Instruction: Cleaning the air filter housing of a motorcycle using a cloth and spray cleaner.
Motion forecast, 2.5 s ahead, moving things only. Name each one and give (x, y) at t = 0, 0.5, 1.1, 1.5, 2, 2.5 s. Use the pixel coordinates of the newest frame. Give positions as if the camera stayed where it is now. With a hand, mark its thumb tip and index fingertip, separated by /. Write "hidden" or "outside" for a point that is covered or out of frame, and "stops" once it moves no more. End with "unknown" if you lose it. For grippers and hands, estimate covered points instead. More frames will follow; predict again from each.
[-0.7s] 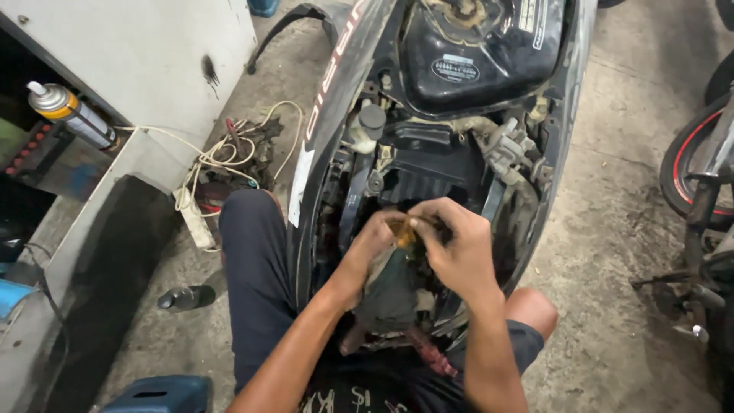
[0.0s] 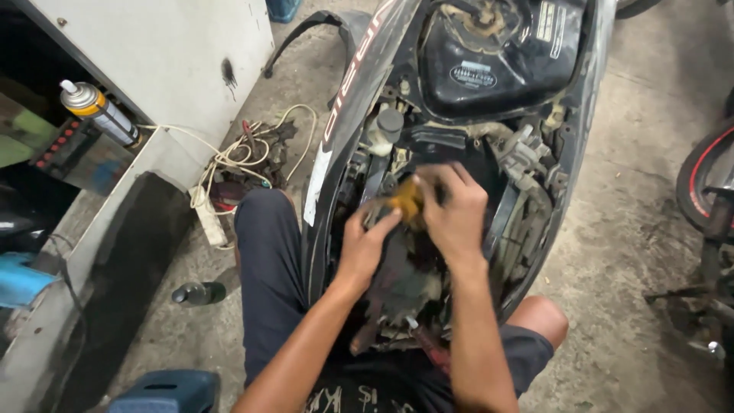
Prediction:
dark rag with yellow and maroon patches: (396, 258) (401, 240) (390, 232) (382, 192) (397, 241) (425, 273)
small grey metal part: (376, 212) (375, 188) (370, 187) (365, 194) (374, 213) (407, 247)
left hand: (404, 205)/(398, 197) (402, 178)/(390, 176) (397, 177)/(389, 175) (388, 180)/(387, 183) (398, 199)/(393, 193) (435, 247)/(427, 233)
right hand: (412, 177)/(418, 177) (401, 155)/(416, 164) (403, 157)/(401, 167) (416, 163)/(408, 176) (406, 158)/(411, 172) (457, 204)/(453, 218)

